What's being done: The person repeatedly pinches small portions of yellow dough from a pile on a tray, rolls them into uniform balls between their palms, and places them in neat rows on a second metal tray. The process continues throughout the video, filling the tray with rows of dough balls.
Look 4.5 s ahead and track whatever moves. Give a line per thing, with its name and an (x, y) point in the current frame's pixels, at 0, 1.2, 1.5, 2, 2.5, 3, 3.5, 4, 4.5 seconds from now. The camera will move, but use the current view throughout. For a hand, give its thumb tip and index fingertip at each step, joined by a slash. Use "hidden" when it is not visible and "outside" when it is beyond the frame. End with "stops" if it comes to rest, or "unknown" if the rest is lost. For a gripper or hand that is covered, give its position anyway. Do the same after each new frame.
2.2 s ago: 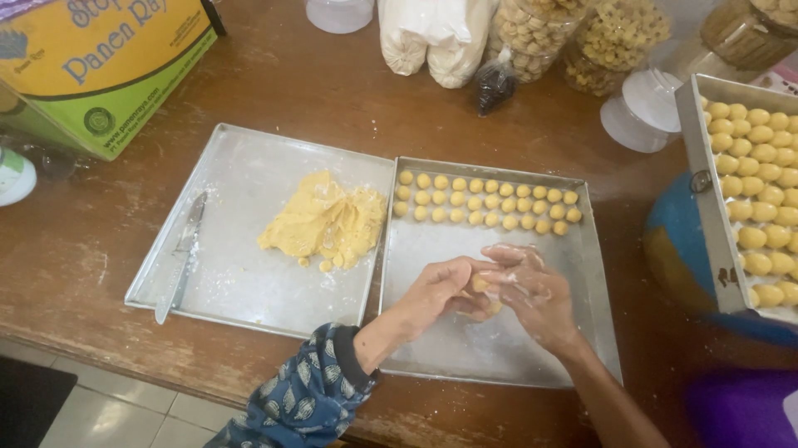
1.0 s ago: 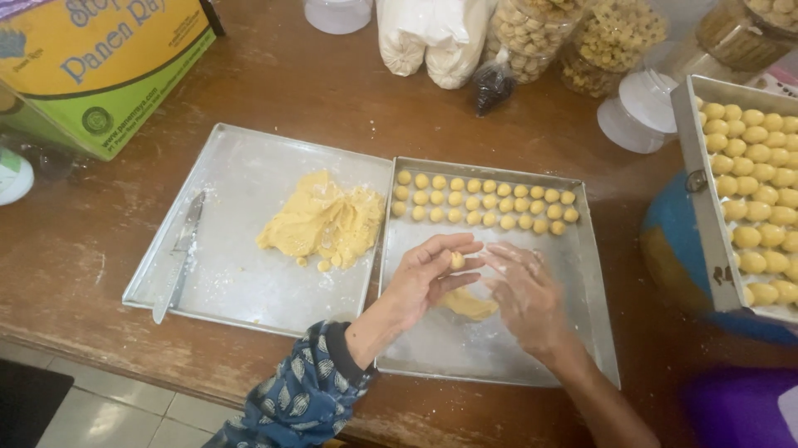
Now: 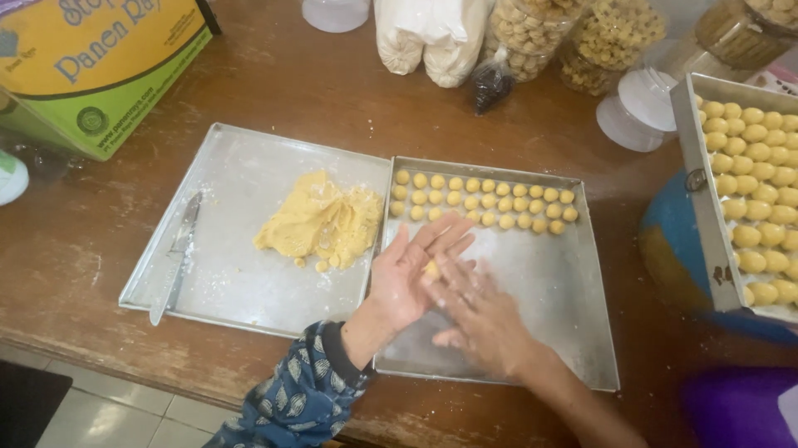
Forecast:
small yellow dough ball: (431, 269) hidden hidden (428, 300) (467, 285) (486, 287) (481, 285) (455, 285) hidden
left hand: (413, 225)/(459, 217) (406, 224)/(465, 223) (396, 221)/(457, 220) (402, 226)/(456, 224) (449, 253)/(482, 256) (480, 278)/(500, 298) (478, 273)/(493, 289) (430, 245)/(482, 248) (400, 225)/(459, 222)
right hand: (438, 336)/(430, 279) (432, 364)/(409, 301) (429, 368)/(406, 308) (446, 349)/(431, 301) (457, 302)/(468, 274) (465, 306)/(484, 272) (461, 303)/(482, 260) (444, 306)/(451, 275) (438, 365)/(416, 310)

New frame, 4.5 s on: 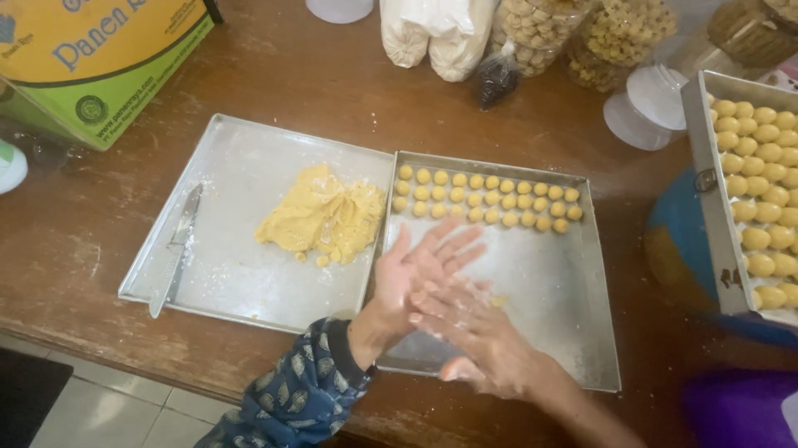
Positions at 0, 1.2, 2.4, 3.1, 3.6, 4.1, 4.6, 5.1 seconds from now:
small yellow dough ball: hidden (450, 291) (483, 285) (461, 284) (459, 285) (456, 286) (482, 284) (582, 220)
left hand: (403, 222)/(464, 220) (422, 240)/(476, 241) (482, 268)/(497, 286) (434, 241)/(484, 245) (404, 222)/(465, 219) (425, 241)/(478, 245) (467, 262)/(495, 272) (478, 280)/(496, 278)
right hand: (441, 365)/(420, 309) (448, 311)/(445, 275) (466, 299)/(480, 266) (451, 307)/(459, 272) (442, 367)/(423, 308) (454, 309)/(451, 272) (466, 296)/(481, 268) (577, 236)/(578, 214)

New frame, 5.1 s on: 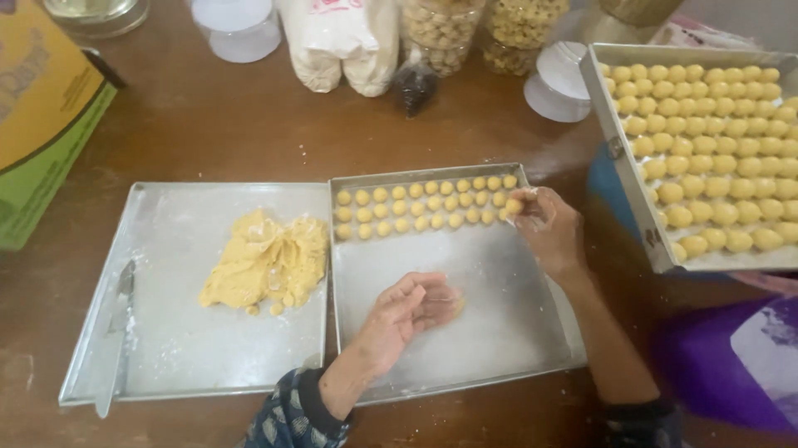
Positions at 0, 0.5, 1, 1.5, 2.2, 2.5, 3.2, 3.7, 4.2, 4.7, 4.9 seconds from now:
small yellow dough ball: hidden hidden hidden hidden hidden hidden (447, 272) (414, 279) (406, 280) (390, 274) (384, 271)
strip of yellow dough: (456, 302) (456, 302) (456, 302) (456, 302) (427, 308) (432, 297) (431, 313) stops
left hand: (425, 290)/(445, 282) (427, 289)/(444, 281) (425, 288)/(442, 280) (421, 286)/(434, 276) (413, 276)/(418, 257) (422, 291)/(424, 264) (425, 305)/(433, 284) (406, 275)/(422, 267) (388, 269)/(422, 267) (347, 253)/(395, 241) (395, 277)/(401, 250)
right hand: (516, 220)/(512, 199) (526, 215)/(524, 201) (521, 223)/(528, 203) (531, 222)/(527, 207) (455, 320)/(448, 290) (450, 299)/(440, 289) (456, 289)/(442, 272) (427, 292)/(421, 275) (410, 293)/(403, 270) (379, 328)/(362, 290) (426, 271)/(410, 253)

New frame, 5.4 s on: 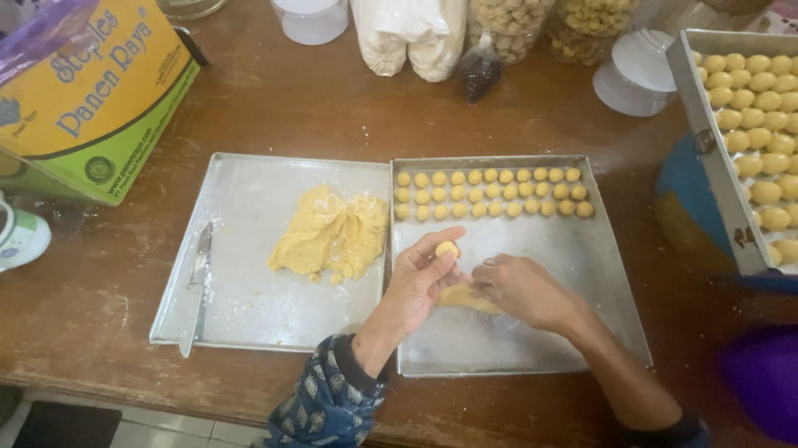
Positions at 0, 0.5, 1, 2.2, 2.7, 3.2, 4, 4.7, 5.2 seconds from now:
small yellow dough ball: (446, 251) (453, 254) (474, 266) hidden hidden hidden (464, 272) (406, 231) (405, 233)
left hand: (454, 254)/(457, 229) (454, 255)/(458, 236) (472, 264)/(483, 249) (403, 241)/(469, 232) (381, 227)/(435, 210) (392, 231)/(448, 218) (454, 255)/(481, 266) (508, 343)/(517, 345) (505, 343)/(518, 343)
right hand: (482, 292)/(474, 287) (495, 271)/(486, 265) (478, 274)/(479, 254) (434, 336)/(414, 280) (445, 342)/(421, 290) (450, 336)/(427, 288) (451, 291)/(457, 258) (411, 244)/(405, 226) (416, 242)/(407, 234)

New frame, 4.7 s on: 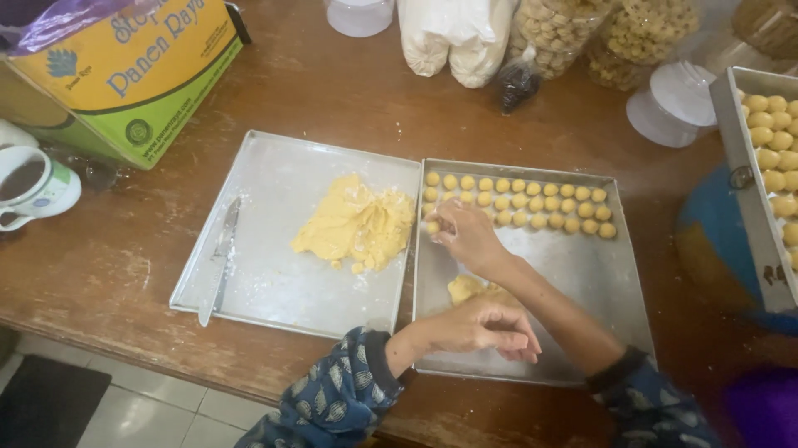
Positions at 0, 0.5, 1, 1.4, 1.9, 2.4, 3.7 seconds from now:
strip of yellow dough: (476, 291) (476, 291) (476, 291) (508, 298) (523, 296) (505, 306) (505, 306)
small piece of yellow dough: hidden hidden hidden hidden hidden (519, 275) (501, 274)
left hand: (530, 345)/(538, 348) (528, 344)/(540, 346) (504, 285)/(516, 280) (505, 283)/(515, 271) (506, 301)/(516, 290) (506, 280)/(508, 264) (495, 269)/(504, 270)
right hand: (435, 240)/(432, 222) (439, 239)/(431, 230) (516, 294)/(513, 270) (507, 318)/(513, 296) (525, 305)/(524, 292) (524, 288)/(518, 268) (511, 277)/(507, 248)

